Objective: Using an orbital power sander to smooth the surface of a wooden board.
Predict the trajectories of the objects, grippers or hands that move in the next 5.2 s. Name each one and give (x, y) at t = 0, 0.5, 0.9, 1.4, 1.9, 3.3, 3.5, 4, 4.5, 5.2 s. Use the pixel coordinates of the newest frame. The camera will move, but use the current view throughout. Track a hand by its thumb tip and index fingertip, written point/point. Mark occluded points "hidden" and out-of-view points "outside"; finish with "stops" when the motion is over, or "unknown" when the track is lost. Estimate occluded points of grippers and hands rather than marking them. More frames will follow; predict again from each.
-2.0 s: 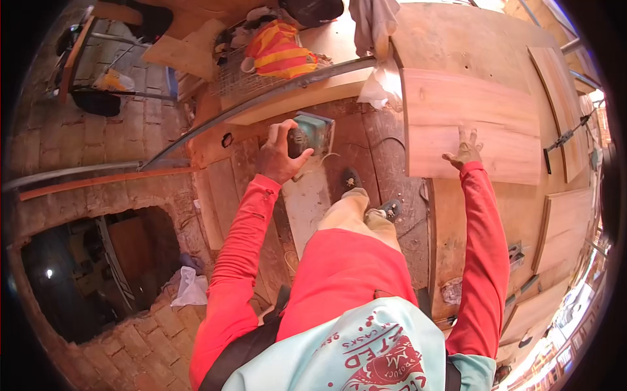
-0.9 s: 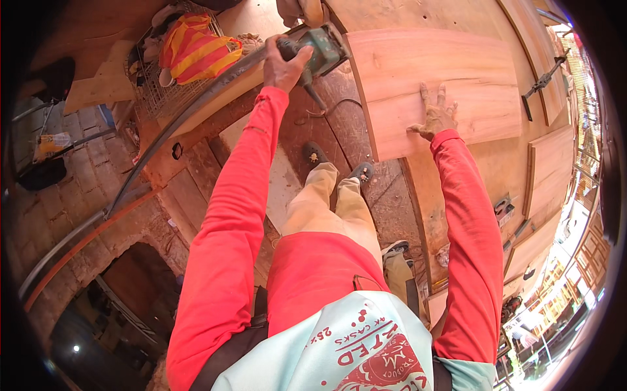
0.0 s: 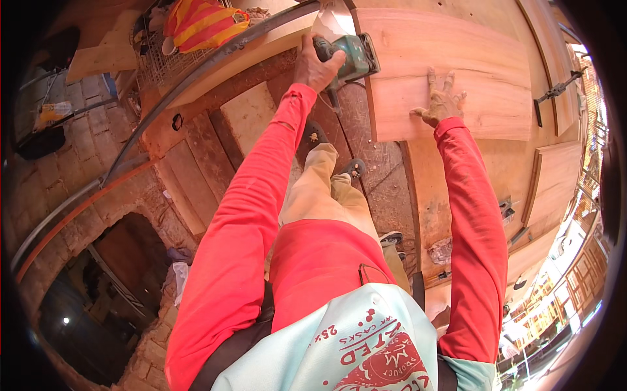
green orbital power sander: (351, 57) (357, 85) (362, 100) (366, 139) (365, 107) (343, 15) (351, 27) (361, 37) (375, 101) (379, 104)
left hand: (341, 55)/(321, 40) (347, 84)/(325, 65) (354, 102)/(333, 81) (358, 144)/(340, 124) (356, 109)/(336, 88) (346, 2)/outside (357, 11)/outside (371, 23)/(355, 1) (373, 110)/(370, 83) (377, 114)/(374, 85)

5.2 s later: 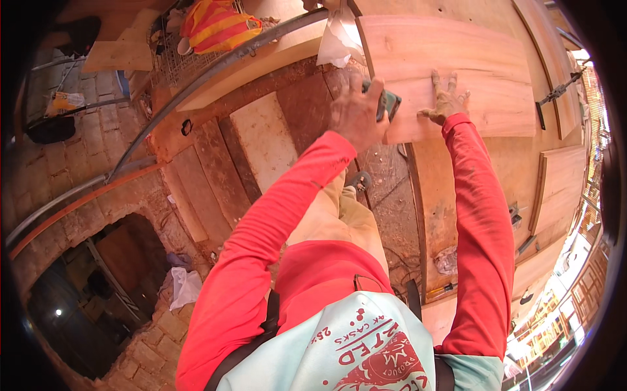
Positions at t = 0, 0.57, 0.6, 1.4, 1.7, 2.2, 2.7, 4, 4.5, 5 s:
green orbital power sander: (384, 102) (346, 26) (346, 29) (376, 135) (373, 137) (346, 31) (351, 71) (336, 25) (357, 84) (368, 135)
left hand: (382, 113)/(379, 83) (343, 20)/(325, 9) (346, 24)/(326, 11) (370, 142)/(353, 118) (370, 143)/(352, 120) (336, 29)/(318, 18) (333, 66)/(337, 63) (320, 20)/(322, 19) (347, 83)/(332, 72) (362, 139)/(346, 121)

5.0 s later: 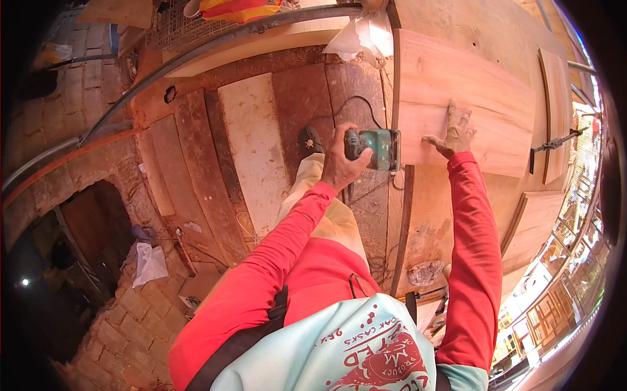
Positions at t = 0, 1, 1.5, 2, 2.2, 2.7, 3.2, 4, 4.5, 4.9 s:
green orbital power sander: (375, 149) (382, 28) (387, 62) (390, 91) (390, 106) (385, 142) (383, 137) (381, 143) (396, 83) (389, 48)
left hand: (368, 151)/(355, 129) (377, 21)/(359, 4) (380, 58)/(363, 40) (384, 92)/(369, 67) (383, 108)/(368, 83) (378, 145)/(365, 119) (377, 139)/(362, 115) (374, 157)/(371, 129) (389, 95)/(387, 64) (384, 41)/(359, 23)

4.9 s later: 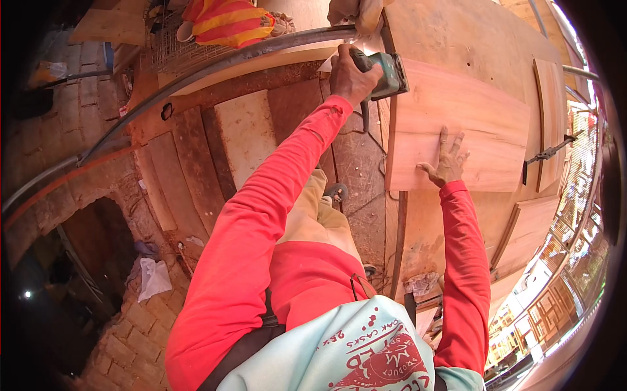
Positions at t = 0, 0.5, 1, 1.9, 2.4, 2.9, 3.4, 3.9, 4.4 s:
green orbital power sander: (384, 75) (383, 85) (382, 114) (377, 191) (382, 151) (385, 68) (383, 59) (389, 90) (379, 94)
left hand: (378, 69)/(354, 50) (373, 72)/(341, 63) (371, 101)/(346, 92) (371, 185)/(350, 177) (375, 143)/(352, 134) (380, 55)/(346, 42) (377, 48)/(343, 32) (382, 81)/(356, 65) (373, 88)/(350, 71)

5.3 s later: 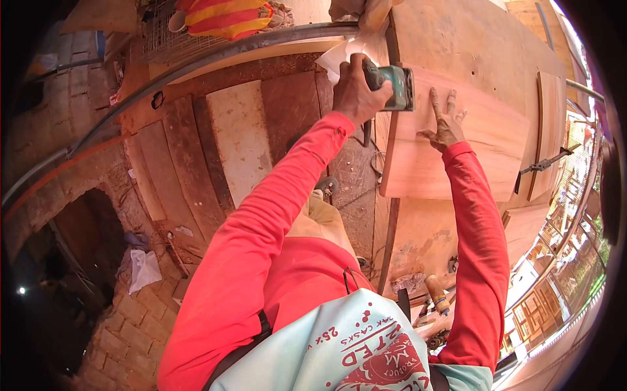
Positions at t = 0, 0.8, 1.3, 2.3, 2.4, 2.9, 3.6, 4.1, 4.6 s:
green orbital power sander: (391, 87) (391, 77) (392, 96) (396, 73) (393, 92) (341, 142) (385, 125) (384, 84) (389, 129)
left hand: (388, 86)/(366, 62) (390, 76)/(369, 51) (388, 94)/(368, 70) (394, 73)/(373, 49) (391, 92)/(372, 68) (337, 144)/(318, 123) (382, 127)/(362, 105) (380, 79)/(353, 58) (384, 127)/(361, 105)
right hand: (420, 132)/(433, 88) (419, 137)/(432, 88) (419, 141)/(437, 89) (421, 140)/(439, 89) (420, 141)/(439, 89) (427, 110)/(441, 67) (415, 154)/(425, 108) (416, 156)/(425, 109) (417, 148)/(427, 105)

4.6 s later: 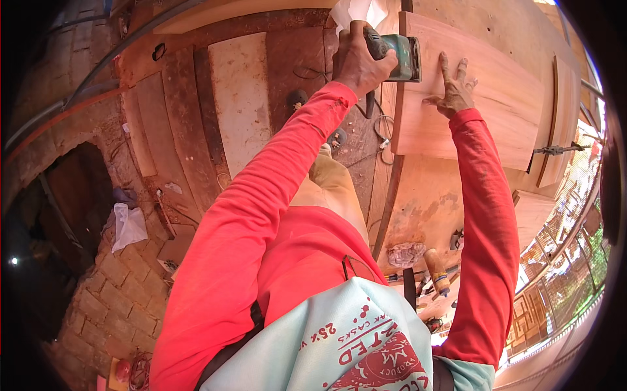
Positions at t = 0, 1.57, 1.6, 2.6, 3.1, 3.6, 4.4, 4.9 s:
green orbital power sander: (397, 58) (391, 114) (391, 107) (397, 103) (389, 133) (391, 145) (387, 145) (395, 50)
left hand: (391, 55)/(367, 31) (385, 118)/(368, 92) (386, 108)/(368, 82) (388, 107)/(371, 79) (385, 138)/(370, 110) (387, 147)/(372, 122) (382, 152)/(368, 126) (390, 49)/(369, 24)
right hand: (427, 98)/(439, 53) (428, 93)/(440, 50) (427, 92)/(439, 49) (425, 85)/(439, 48) (427, 91)/(439, 48) (427, 91)/(439, 48) (429, 95)/(440, 51) (428, 104)/(439, 56)

